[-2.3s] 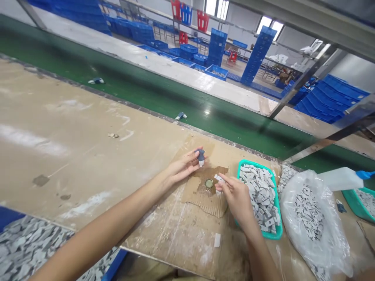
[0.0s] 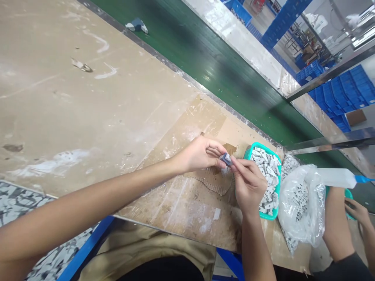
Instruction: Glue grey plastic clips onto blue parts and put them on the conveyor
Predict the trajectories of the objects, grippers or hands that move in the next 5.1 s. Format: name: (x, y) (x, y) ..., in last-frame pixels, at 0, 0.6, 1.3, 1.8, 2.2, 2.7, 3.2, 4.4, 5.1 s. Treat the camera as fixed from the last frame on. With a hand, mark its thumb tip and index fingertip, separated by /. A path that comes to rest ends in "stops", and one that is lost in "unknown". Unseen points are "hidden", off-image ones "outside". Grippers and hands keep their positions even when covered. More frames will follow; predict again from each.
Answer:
blue plastic part with white tip: (223, 158) (230, 160) (225, 154) (226, 127) (214, 80) (155, 32) stops
grey plastic clip: (228, 158) (235, 157) (230, 145) (231, 121) (218, 78) (162, 33) stops
grey plastic clip: hidden hidden hidden hidden hidden (253, 170) (223, 161) (214, 160) (218, 158)
left hand: (229, 169)/(229, 160) (230, 161)/(228, 152) (220, 146)/(227, 143) (228, 125)/(223, 122) (218, 83)/(212, 75) (203, 98)/(200, 95) (195, 97)/(194, 93) (193, 96)/(195, 94) (209, 110)/(215, 110)
right hand: (235, 167)/(230, 157) (232, 166)/(229, 150) (265, 173)/(261, 171) (255, 173)/(254, 179) unknown

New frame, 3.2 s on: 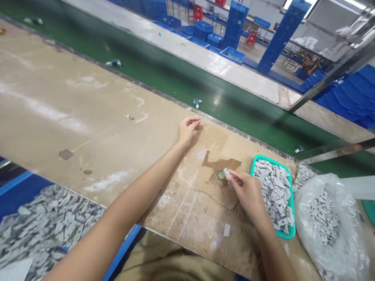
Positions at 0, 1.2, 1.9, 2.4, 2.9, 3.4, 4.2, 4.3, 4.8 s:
blue plastic part with white tip: (300, 149) (300, 149) (300, 149) (269, 130) (247, 123) (217, 159) (221, 174) (221, 174) (218, 173)
grey plastic clip: (227, 173) (216, 173) (220, 171) (222, 169) (224, 169) (232, 167) (224, 170) (222, 170) (219, 171)
left hand: (199, 123)/(199, 121) (199, 123)/(200, 121) (211, 131)/(215, 131) (270, 134)/(266, 130) (243, 121)/(246, 125) (219, 166)/(216, 160) (224, 182)/(222, 175) (226, 182)/(222, 175) (219, 180)/(218, 176)
right hand: (229, 176)/(225, 170) (222, 178)/(219, 175) (225, 177)/(219, 173) (226, 173)/(222, 171) (229, 174)/(223, 170) (238, 173)/(232, 165) (235, 179)/(224, 171) (234, 179)/(221, 172) (229, 182)/(215, 177)

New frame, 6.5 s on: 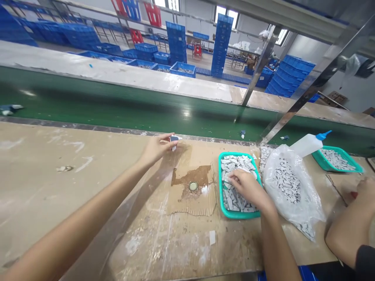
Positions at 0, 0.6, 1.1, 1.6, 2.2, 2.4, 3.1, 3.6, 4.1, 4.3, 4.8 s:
blue plastic part with white tip: (174, 140) (173, 127) (125, 126) stops
blue plastic part with white tip: (243, 134) (243, 134) (243, 134) (243, 134) (243, 134) (243, 134) (192, 128) (173, 141) (182, 177) (185, 180) (189, 184)
grey plastic clip: (179, 138) (168, 130) (119, 129) stops
grey plastic clip: hidden (224, 177) (196, 185) (191, 185) (188, 188) (189, 188) (194, 182) (195, 179) (192, 175) (188, 177) (186, 180)
left hand: (180, 143)/(176, 136) (172, 133)/(168, 125) (157, 148)/(160, 139) (156, 149)/(162, 140) (157, 149)/(163, 140) (157, 150)/(163, 141) (203, 131)/(198, 126) (179, 139)/(183, 139) (189, 183)/(189, 177) (191, 187)/(191, 180) (191, 188)/(194, 181)
right hand: (230, 179)/(227, 182) (223, 180)/(222, 176) (198, 186)/(194, 184) (193, 189)/(192, 186) (190, 190)/(188, 189) (190, 191)/(189, 190) (198, 185)/(191, 177) (201, 182)/(192, 177) (198, 181)/(191, 173) (199, 183)/(188, 176) (201, 183)/(185, 179)

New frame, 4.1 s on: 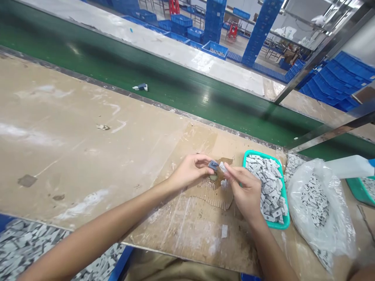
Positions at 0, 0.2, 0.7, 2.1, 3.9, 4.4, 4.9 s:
blue plastic part with white tip: (213, 165) (215, 169) (217, 174) (201, 161) (193, 130) (192, 107) (173, 99)
blue plastic part with white tip: hidden (282, 135) (282, 135) (282, 135) (282, 135) (282, 135) (258, 110)
grey plastic clip: (223, 166) (219, 167) (217, 169) (203, 153) (196, 127) (196, 106) (177, 97)
left hand: (216, 172)/(216, 166) (217, 177)/(218, 170) (217, 178)/(221, 172) (201, 163)/(207, 153) (196, 131)/(195, 125) (196, 110)/(192, 99) (236, 121)/(238, 112)
right hand: (227, 174)/(223, 164) (227, 176)/(221, 167) (229, 177)/(218, 169) (244, 170)/(243, 155) unknown

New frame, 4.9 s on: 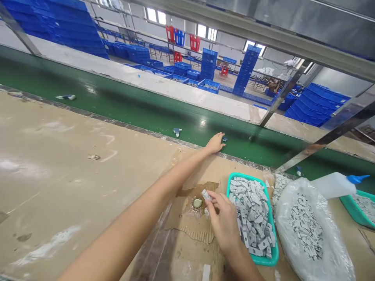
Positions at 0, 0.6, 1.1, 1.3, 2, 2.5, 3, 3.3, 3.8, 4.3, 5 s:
blue plastic part with white tip: (224, 140) (200, 154) (159, 184) (153, 188) (166, 187) (182, 187) (191, 201) (193, 201) (196, 196) (186, 186) (193, 140)
grey plastic clip: (206, 195) (207, 197) (203, 201) (202, 201) (200, 202) (207, 192) (204, 197) (202, 197) (203, 193) (190, 177) (196, 141)
left hand: (223, 144)/(225, 136) (201, 148)/(209, 147) (184, 178)/(186, 176) (181, 175)/(183, 178) (186, 177)/(186, 182) (192, 190)/(192, 185) (196, 209)/(198, 200) (197, 208)/(198, 201) (196, 199)/(199, 190) (185, 186)/(188, 177) (196, 142)/(193, 139)
right hand: (209, 200)/(204, 194) (208, 201)/(203, 194) (198, 208)/(196, 205) (195, 209)/(196, 205) (193, 211)/(194, 206) (204, 203)/(201, 195) (208, 206)/(197, 200) (209, 207)/(193, 200) (211, 205)/(197, 192) (246, 191)/(242, 181) (243, 201)/(238, 197)

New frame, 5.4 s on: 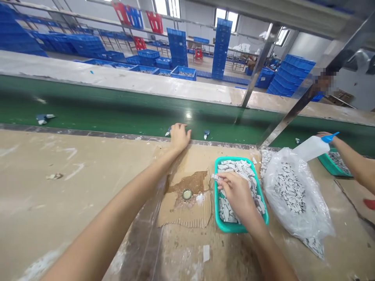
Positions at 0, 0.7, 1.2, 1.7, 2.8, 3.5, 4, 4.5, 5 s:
blue plastic part with white tip: (206, 134) (174, 139) (130, 186) (134, 190) (151, 202) (142, 196) (160, 161) (171, 133) (157, 132)
grey plastic clip: (215, 177) (169, 197) (158, 201) (156, 202) (137, 202) (147, 186) (165, 156) (174, 130) (161, 129)
left hand: (190, 131)/(187, 126) (184, 136)/(187, 134) (162, 180)/(164, 178) (166, 186)/(166, 181) (178, 204)/(179, 198) (162, 190)/(164, 182) (170, 160)/(166, 155) (171, 132)/(166, 129) (190, 175)/(193, 170)
right hand: (221, 181)/(212, 177) (188, 197)/(184, 199) (187, 198)/(184, 200) (188, 198)/(183, 196) (184, 199)/(169, 198) (225, 170)/(222, 163) (233, 186)/(227, 186) (233, 187)/(227, 190) (234, 192)/(226, 191)

